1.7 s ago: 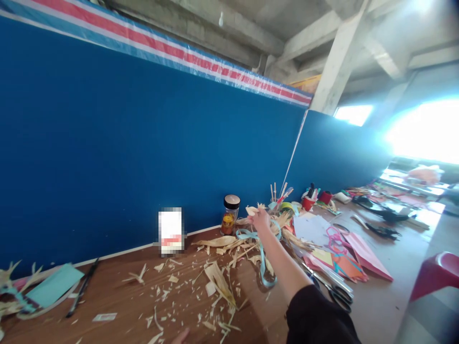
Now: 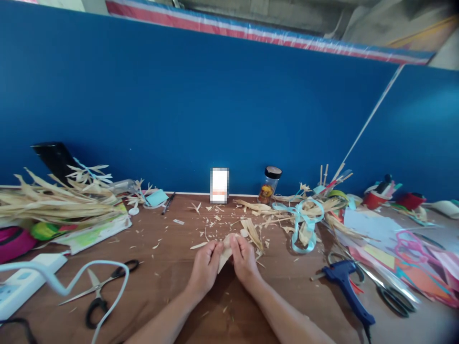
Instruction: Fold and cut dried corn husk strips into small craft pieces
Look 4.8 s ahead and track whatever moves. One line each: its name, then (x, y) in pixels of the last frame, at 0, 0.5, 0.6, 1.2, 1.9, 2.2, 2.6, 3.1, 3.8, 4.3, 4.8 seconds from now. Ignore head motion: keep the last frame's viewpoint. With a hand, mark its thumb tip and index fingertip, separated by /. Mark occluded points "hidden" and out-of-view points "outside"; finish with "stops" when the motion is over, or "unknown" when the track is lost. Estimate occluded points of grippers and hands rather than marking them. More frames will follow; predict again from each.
wide pale corn husk piece: (225, 255) (226, 258) (224, 260) (233, 239) (221, 255) (221, 257) (224, 269) (221, 266) (219, 247) (225, 242) (227, 242)
left hand: (223, 244)/(223, 257) (222, 245)/(224, 253) (222, 245)/(223, 254) (208, 235)/(209, 233) (220, 242)/(221, 249) (221, 242)/(223, 251) (222, 245)/(223, 255) (217, 242)/(218, 254) (212, 237)/(214, 244) (219, 241)/(221, 245) (221, 241)/(221, 242)
right hand: (232, 239)/(232, 252) (232, 243)/(230, 253) (231, 243)/(230, 253) (239, 238)/(236, 240) (227, 249)/(229, 238) (228, 243)/(227, 247) (226, 250)/(224, 256) (223, 254)/(224, 266) (231, 244)/(229, 254) (234, 240)/(235, 240) (238, 236)/(239, 239)

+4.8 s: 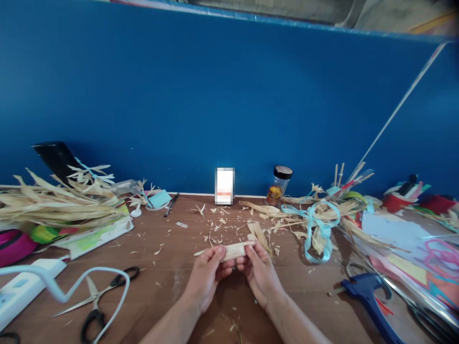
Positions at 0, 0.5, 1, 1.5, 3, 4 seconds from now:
wide pale corn husk piece: (234, 251) (234, 262) (228, 272) (230, 277) (231, 287) (233, 291)
left hand: (227, 250)/(227, 250) (238, 267)/(231, 251) (227, 254)/(228, 263) (224, 252)/(228, 260) (230, 256)/(231, 263) (231, 257)/(231, 266)
right hand: (246, 245)/(246, 247) (244, 250)/(242, 261) (235, 256)/(233, 255) (235, 254)/(237, 264) (235, 257)/(236, 262) (235, 259)/(236, 264)

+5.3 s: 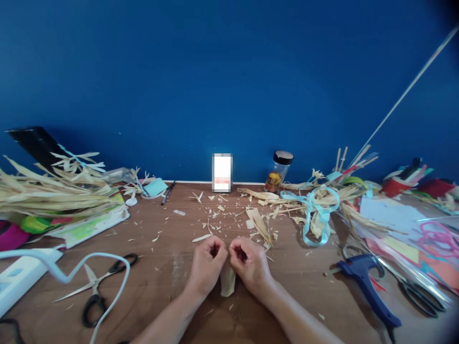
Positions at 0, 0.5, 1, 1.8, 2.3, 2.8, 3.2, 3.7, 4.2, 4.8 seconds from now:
wide pale corn husk piece: (227, 278) (244, 238) (245, 231) stops
thin corn husk strip: hidden (213, 238) (218, 237) (221, 243) (228, 236) (222, 237) (219, 240) (226, 252) stops
left hand: (226, 244)/(224, 252) (200, 227)/(202, 232) (205, 227)/(211, 228) (217, 230)/(222, 236) (231, 243)/(238, 240) (228, 242)/(230, 248) (228, 244)/(225, 250) (226, 241)/(226, 247) (230, 250)/(221, 253) (229, 244)/(219, 250)
right hand: (234, 250)/(231, 255) (252, 230)/(249, 233) (266, 225)/(274, 209) (229, 250)/(225, 257) (233, 243)/(236, 258) (233, 244)/(226, 261) (231, 248)/(224, 265) (228, 252)/(219, 263) (221, 268)/(227, 270) (221, 264)/(233, 265)

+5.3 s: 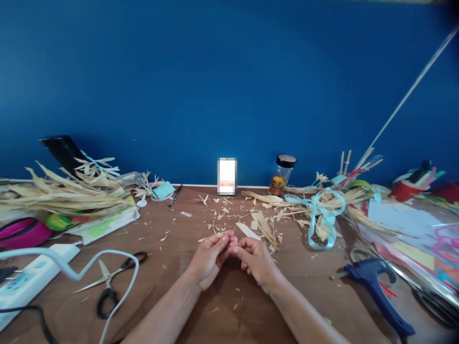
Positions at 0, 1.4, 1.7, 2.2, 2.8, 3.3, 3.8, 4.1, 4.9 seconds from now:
left hand: (230, 238)/(231, 232) (229, 236)/(227, 242) (227, 236)/(220, 245) (228, 237)/(226, 225) (226, 234)/(232, 226) (237, 248)/(240, 230) (230, 250)/(240, 241) (235, 246)/(240, 242) (233, 247)/(236, 250)
right hand: (232, 246)/(235, 253) (233, 248)/(232, 254) (231, 251)/(228, 257) (235, 245)/(233, 246) (238, 245)/(235, 247) (239, 244)/(236, 250) (236, 248)/(235, 251) (241, 241)/(238, 246) (250, 233)/(249, 261)

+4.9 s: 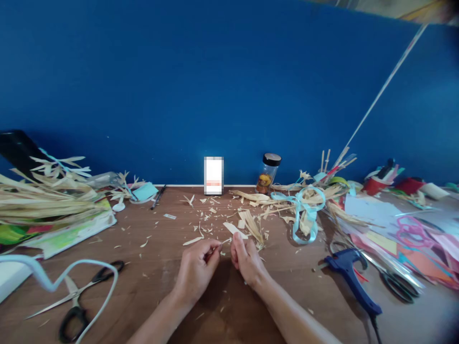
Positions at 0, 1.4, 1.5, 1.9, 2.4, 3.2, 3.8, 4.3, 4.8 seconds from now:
left hand: (219, 249)/(223, 251) (222, 246)/(222, 259) (222, 247)/(222, 258) (219, 245)/(220, 250) (226, 253)/(227, 263) (220, 249)/(220, 256) (220, 246)/(218, 259) (222, 248)/(218, 254) (220, 245)/(220, 248)
right hand: (236, 233)/(236, 261) (227, 248)/(223, 255) (226, 248)/(222, 254) (237, 229)/(231, 243) (228, 238)/(230, 260) (229, 244)/(227, 250) (230, 241)/(228, 247) (233, 238)/(229, 242) (235, 236)/(233, 238)

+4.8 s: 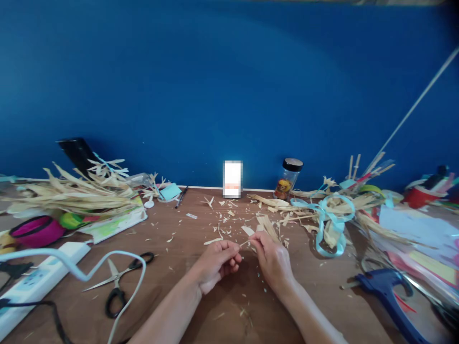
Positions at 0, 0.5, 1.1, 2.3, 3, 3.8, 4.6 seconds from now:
left hand: (240, 247)/(240, 250) (240, 251)/(237, 257) (238, 244)/(239, 245) (240, 245)/(245, 248) (241, 252)/(250, 245) (241, 248)/(247, 248) (237, 242)/(235, 235)
right hand: (254, 240)/(252, 242) (254, 241)/(251, 242) (252, 241)/(249, 243) (246, 245)/(242, 248) (245, 244)/(240, 249) (248, 241)/(247, 248) (246, 246)/(241, 251)

